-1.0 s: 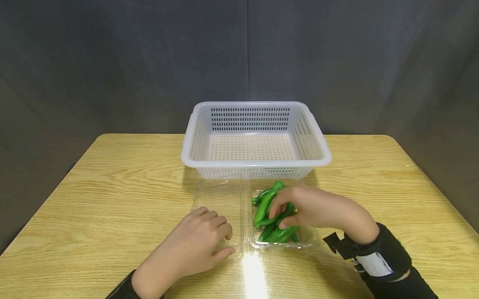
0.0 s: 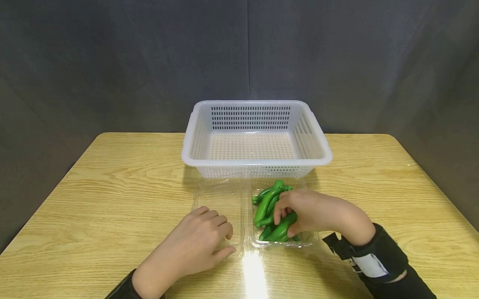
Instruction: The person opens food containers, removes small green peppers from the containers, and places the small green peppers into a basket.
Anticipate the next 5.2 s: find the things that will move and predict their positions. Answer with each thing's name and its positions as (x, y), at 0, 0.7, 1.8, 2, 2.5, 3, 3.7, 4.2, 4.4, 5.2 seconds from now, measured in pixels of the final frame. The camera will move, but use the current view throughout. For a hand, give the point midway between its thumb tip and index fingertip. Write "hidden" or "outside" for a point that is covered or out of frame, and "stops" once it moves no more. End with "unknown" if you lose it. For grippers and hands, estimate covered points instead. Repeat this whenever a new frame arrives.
small green pepper: (282, 228) (282, 226) (282, 214) (282, 212) (281, 200) (278, 190) (277, 174) (281, 161) (284, 159) (290, 154)
right hand: (283, 227) (282, 223) (287, 211) (288, 209) (286, 199) (283, 189) (281, 174) (288, 162) (289, 159) (295, 155)

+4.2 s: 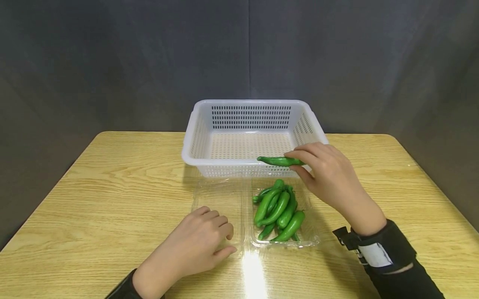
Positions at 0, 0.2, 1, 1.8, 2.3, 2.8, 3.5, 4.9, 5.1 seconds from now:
small green pepper: (282, 161) (284, 159) (291, 154) (292, 155) (293, 160) (270, 166) stops
right hand: (288, 161) (290, 159) (296, 155) (297, 154) (296, 153) (297, 155) (292, 155) (276, 174) (274, 179)

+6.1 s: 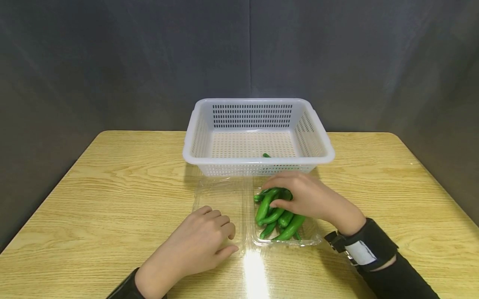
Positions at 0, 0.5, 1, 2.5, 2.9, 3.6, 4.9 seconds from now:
small light green pepper: (266, 200) (266, 200) (266, 200) (268, 195) (269, 191) (271, 180) (292, 153)
right hand: (266, 196) (263, 198) (264, 198) (270, 192) (269, 188) (271, 180) (293, 152)

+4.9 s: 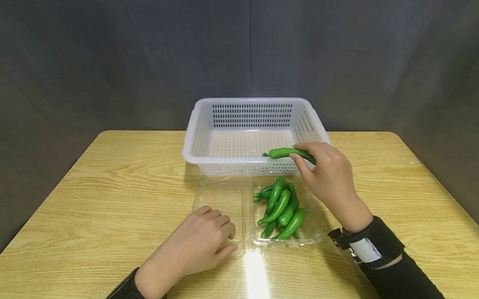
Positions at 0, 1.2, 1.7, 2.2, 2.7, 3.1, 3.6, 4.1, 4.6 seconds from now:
small light green pepper: (291, 152) (298, 153) (298, 155) (255, 160) stops
right hand: (293, 152) (298, 152) (299, 150) (297, 150) (290, 156) (283, 162) (278, 173) (273, 183) (271, 189)

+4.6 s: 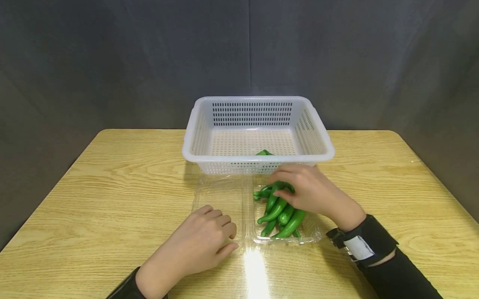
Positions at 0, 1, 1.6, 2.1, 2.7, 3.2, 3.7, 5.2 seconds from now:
small curved green pepper: (273, 195) (274, 193) (272, 194) (272, 194) (272, 193) (272, 191) (271, 190) (266, 181)

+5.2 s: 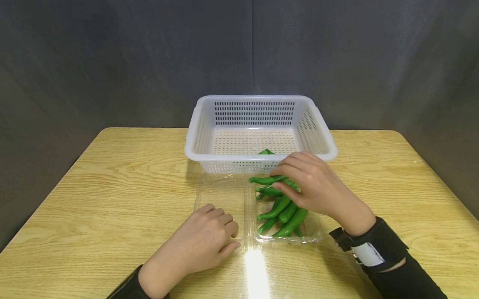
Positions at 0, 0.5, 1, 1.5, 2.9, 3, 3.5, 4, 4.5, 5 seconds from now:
small curved green pepper: (269, 180) (271, 170) (277, 161) (281, 157) (289, 151) (290, 150) (292, 150) (293, 151) (292, 151) (280, 154)
right hand: (270, 178) (275, 168) (280, 159) (283, 157) (292, 150) stops

